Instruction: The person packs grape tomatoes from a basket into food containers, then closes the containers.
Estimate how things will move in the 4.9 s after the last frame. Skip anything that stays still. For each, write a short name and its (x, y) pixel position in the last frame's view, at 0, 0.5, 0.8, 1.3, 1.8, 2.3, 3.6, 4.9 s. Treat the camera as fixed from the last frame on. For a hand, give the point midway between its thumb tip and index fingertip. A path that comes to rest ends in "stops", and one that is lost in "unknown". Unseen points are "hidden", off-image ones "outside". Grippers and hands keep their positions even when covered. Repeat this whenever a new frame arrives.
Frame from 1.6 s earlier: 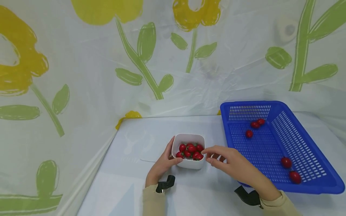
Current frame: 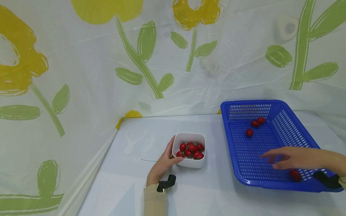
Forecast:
red grape tomato: (295, 175) (295, 175) (295, 175) (284, 173) (274, 171) (262, 156) (221, 137) (195, 140)
right hand: (268, 163) (277, 170) (281, 171) (280, 179) (274, 177) (258, 161) (217, 139) (192, 141)

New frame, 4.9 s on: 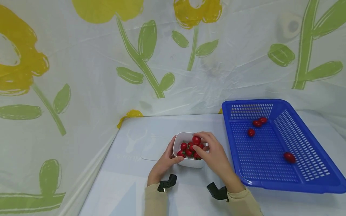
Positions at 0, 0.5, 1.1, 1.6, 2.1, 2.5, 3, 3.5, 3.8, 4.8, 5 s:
red grape tomato: (196, 140) (195, 144) (193, 147) stops
right hand: (192, 141) (191, 144) (191, 148) (190, 150) (191, 147) (191, 146) (197, 145) (205, 143) (211, 143) (249, 142) (260, 142)

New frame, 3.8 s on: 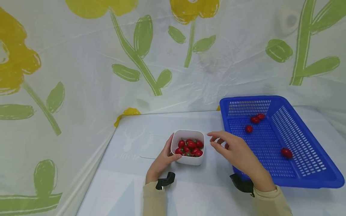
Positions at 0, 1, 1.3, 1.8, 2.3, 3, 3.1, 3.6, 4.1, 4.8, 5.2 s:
red grape tomato: (287, 153) (287, 153) (287, 153) (287, 153) (287, 153) (280, 150) (280, 150) (276, 144) (266, 133) (245, 125) (237, 125)
right hand: (209, 140) (247, 139) (257, 139) (271, 145) (275, 149) (276, 152) (276, 153) (272, 147) (262, 135) (241, 127) (233, 126)

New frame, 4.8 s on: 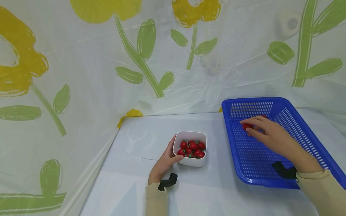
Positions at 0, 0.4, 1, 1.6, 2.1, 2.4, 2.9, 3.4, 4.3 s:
red grape tomato: (247, 126) (239, 126) (215, 131) (204, 136) (202, 139) (202, 142) (201, 143) (202, 146) (202, 147)
right hand: (243, 128) (235, 127) (212, 132) (200, 136) (198, 140) (198, 141) (197, 143) (197, 143) (193, 142)

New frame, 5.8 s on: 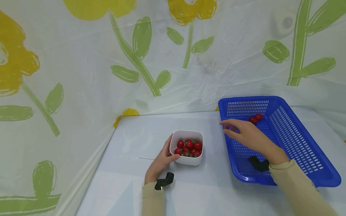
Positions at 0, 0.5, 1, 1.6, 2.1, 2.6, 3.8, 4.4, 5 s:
red grape tomato: (246, 129) (246, 129) (246, 129) (247, 131) (245, 132) (244, 128) (239, 127) (223, 129) (210, 133)
right hand: (222, 129) (237, 127) (246, 129) (244, 134) (242, 134) (240, 130) (234, 130) (219, 129) (206, 134)

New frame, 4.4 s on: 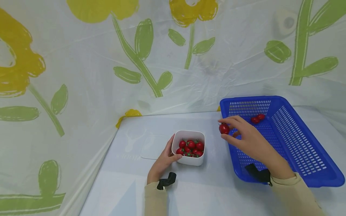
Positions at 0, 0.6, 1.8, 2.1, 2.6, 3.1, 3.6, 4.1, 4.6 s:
red grape tomato: (224, 129) (212, 133) (201, 141) (199, 143) (196, 146) (196, 147) (195, 149) stops
right hand: (220, 129) (207, 134) (196, 141) (194, 144) (192, 147) (192, 149) (190, 149) (195, 144) (204, 140)

